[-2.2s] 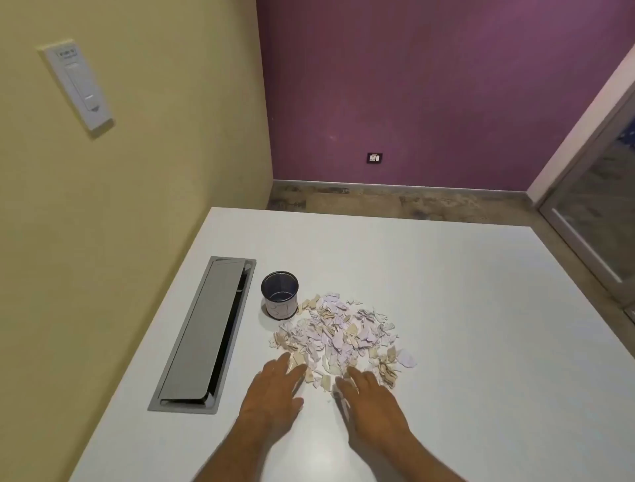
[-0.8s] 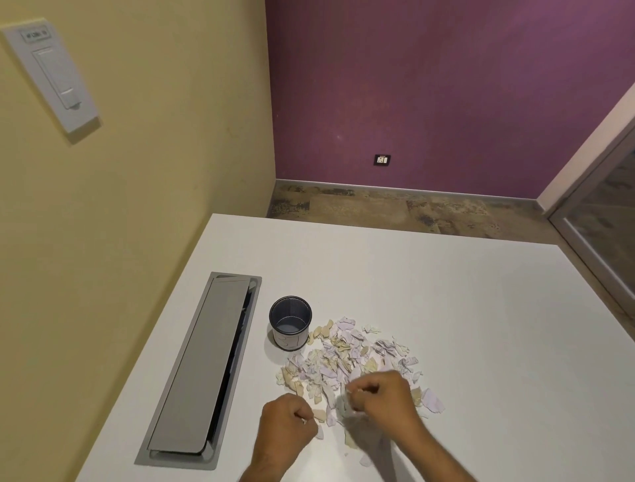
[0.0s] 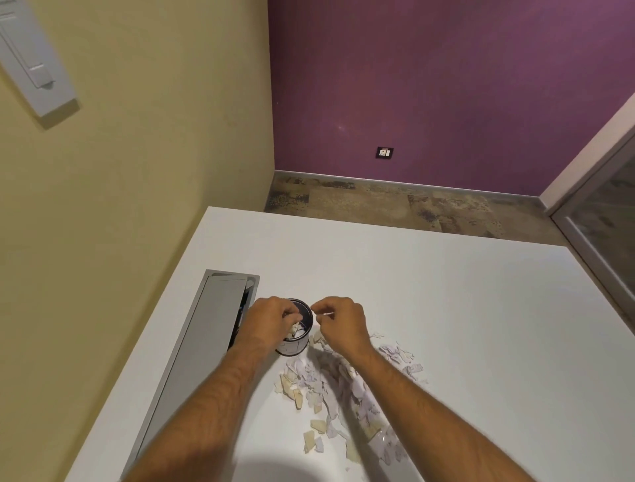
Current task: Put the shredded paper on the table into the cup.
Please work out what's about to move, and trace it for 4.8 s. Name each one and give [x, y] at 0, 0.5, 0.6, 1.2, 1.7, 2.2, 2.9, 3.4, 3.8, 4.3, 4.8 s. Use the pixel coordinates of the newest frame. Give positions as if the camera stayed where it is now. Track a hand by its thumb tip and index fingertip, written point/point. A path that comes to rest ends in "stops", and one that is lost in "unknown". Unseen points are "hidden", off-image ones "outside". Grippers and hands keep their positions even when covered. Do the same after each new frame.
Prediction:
shredded paper scraps: [298, 327] [363, 375] [363, 375] [322, 404] [292, 308] [296, 323] [363, 376] [311, 408] [307, 322] [295, 320] [358, 367]
left hand: [300, 316]/[300, 315] [307, 397]/[298, 372] [305, 407]/[298, 375] [294, 422]/[293, 408] [299, 392]/[296, 378] [297, 321]/[291, 314] [298, 397]/[303, 372] [295, 402]/[297, 398] [292, 417]/[296, 413] [293, 324]/[294, 317] [315, 329]/[314, 315]
right hand: [321, 318]/[311, 309] [311, 448]/[314, 406] [312, 445]/[312, 405] [326, 408]/[316, 402] [300, 313]/[291, 308] [326, 330]/[317, 319] [307, 426]/[309, 411] [326, 420]/[317, 419] [311, 326]/[307, 322] [315, 315]/[307, 309] [350, 417]/[346, 402]

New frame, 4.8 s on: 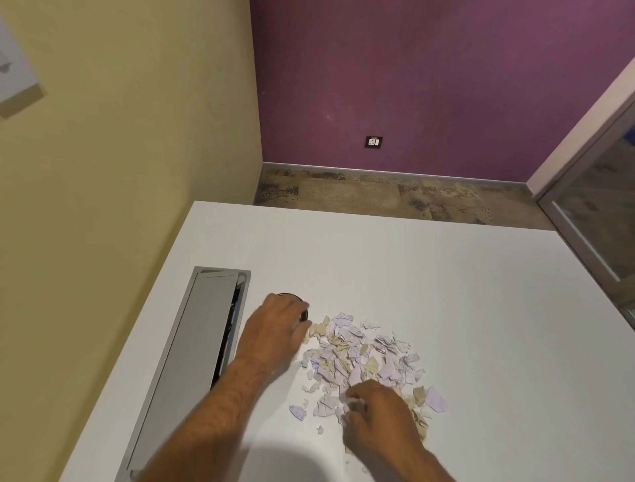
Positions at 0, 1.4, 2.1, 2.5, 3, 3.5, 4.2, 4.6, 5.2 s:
shredded paper scraps: [355, 360] [281, 313] [357, 363] [357, 363] [378, 427] [320, 332] [290, 317] [371, 367] [367, 397]
left hand: [310, 323]/[308, 309] [318, 424]/[327, 411] [318, 330]/[317, 315] outside/[384, 422] [364, 460]/[364, 454] [337, 458]/[342, 461] [279, 315]/[283, 313] [352, 384]/[356, 366] [346, 411]/[350, 410]
right hand: [348, 410]/[343, 396] [285, 315]/[281, 309] [361, 375]/[356, 366] [394, 457]/[386, 413] [393, 438]/[380, 431] [318, 339]/[316, 330] [341, 323]/[337, 314] [411, 396]/[408, 386] [382, 423]/[379, 428]

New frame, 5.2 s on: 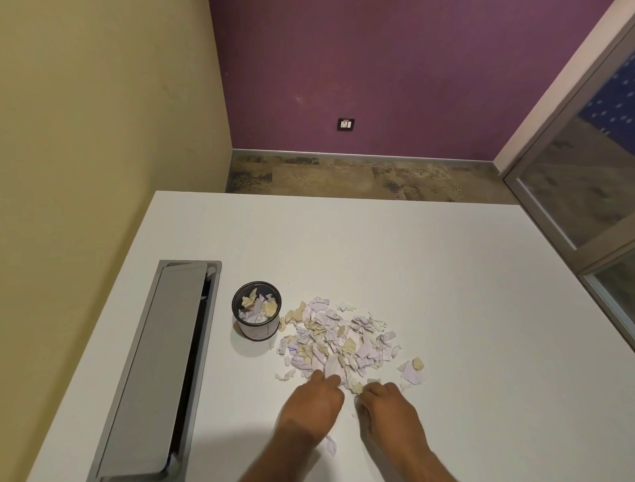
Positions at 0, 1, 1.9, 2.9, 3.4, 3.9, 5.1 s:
shredded paper scraps: [345, 378] [257, 302] [350, 341] [324, 363] [253, 304] [310, 343] [319, 363]
left hand: [325, 393]/[329, 391] [282, 368]/[287, 362] [325, 385]/[331, 351] [312, 441]/[317, 436] [265, 353]/[268, 344] [273, 292]/[268, 276] [289, 386]/[296, 376]
right hand: [360, 401]/[358, 406] [265, 302]/[258, 296] [358, 442]/[346, 382] [330, 373]/[322, 372] [263, 308]/[251, 300] [320, 337]/[314, 324] [324, 364]/[319, 361]

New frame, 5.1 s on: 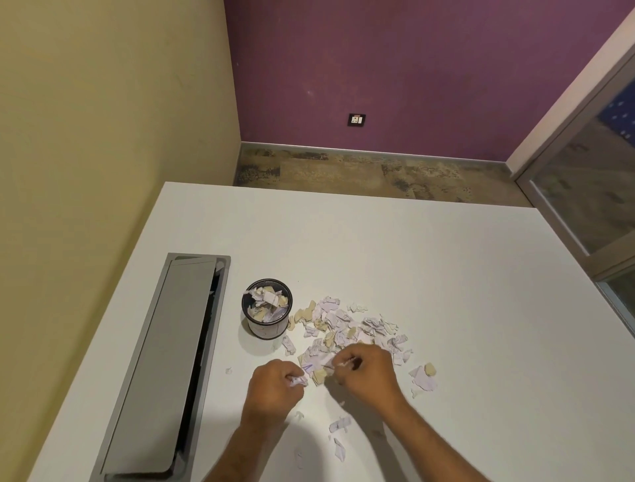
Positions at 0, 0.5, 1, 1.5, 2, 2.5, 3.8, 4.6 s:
shredded paper scraps: [329, 366] [263, 299] [272, 301] [351, 334] [320, 368] [307, 318] [349, 334] [320, 375]
left hand: [298, 388]/[305, 377] [279, 349]/[282, 332] [266, 297]/[265, 277] [315, 359]/[328, 334] [302, 368]/[308, 363] [288, 405]/[299, 398] [327, 391]/[331, 361] [300, 387]/[306, 382]
right hand: [335, 367]/[331, 364] [274, 294]/[264, 286] [313, 320]/[300, 294] [322, 384]/[326, 367] [332, 382]/[326, 383] [298, 318]/[298, 319] [326, 439]/[336, 381] [328, 378]/[325, 371]

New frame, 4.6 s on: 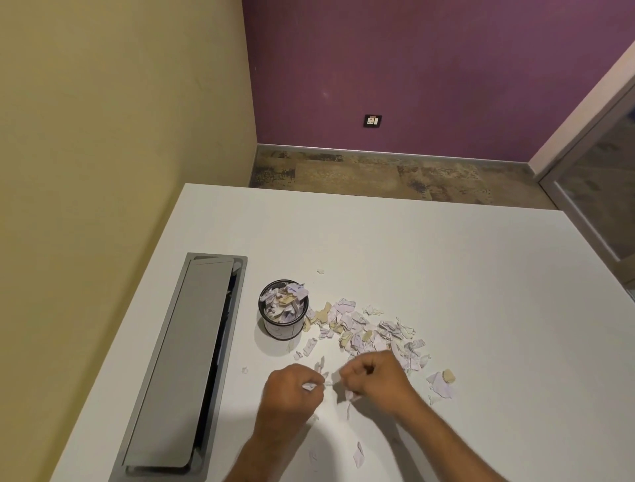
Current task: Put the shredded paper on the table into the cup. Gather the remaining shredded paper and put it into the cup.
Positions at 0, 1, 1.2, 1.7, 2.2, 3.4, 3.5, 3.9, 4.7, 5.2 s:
shredded paper scraps: [335, 378] [249, 365] [249, 361] [266, 304] [293, 309] [372, 334] [371, 333] [362, 336] [348, 336] [327, 335]
left hand: [316, 389]/[322, 384] [264, 366]/[264, 359] [262, 359]/[262, 354] [266, 310]/[266, 302] [294, 298]/[297, 296] [307, 390]/[266, 359] [307, 393]/[258, 364] [315, 391]/[279, 354] [335, 403]/[311, 355] [324, 368]/[317, 325]
right hand: [344, 381]/[341, 374] [274, 309]/[277, 307] [275, 313]/[281, 314] [283, 301]/[274, 301] [344, 331]/[332, 327] [336, 341]/[327, 315] [336, 335]/[329, 308] [339, 329]/[331, 302] [319, 318]/[318, 295] [337, 333]/[334, 334]

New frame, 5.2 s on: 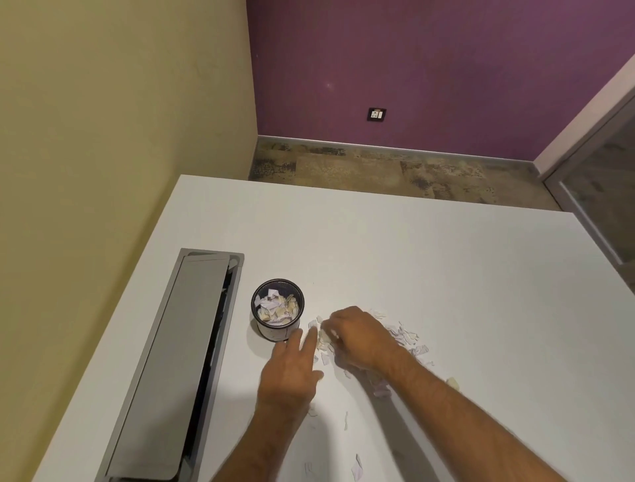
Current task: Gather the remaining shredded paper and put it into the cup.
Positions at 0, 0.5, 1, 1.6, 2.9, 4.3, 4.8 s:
shredded paper scraps: [325, 340] [330, 349] [298, 296] [285, 305] [350, 345] [370, 364] [362, 355]
left hand: [322, 375]/[316, 330] [312, 356]/[315, 359] [302, 378]/[311, 373] [279, 300]/[281, 292] [337, 361]/[337, 366] [321, 319]/[326, 302] [342, 357]/[347, 339]
right hand: [337, 339]/[334, 340] [342, 340]/[329, 340] [303, 292]/[296, 285] [327, 290]/[316, 287] [350, 316]/[345, 308] [360, 304]/[349, 293] [361, 357]/[355, 347]

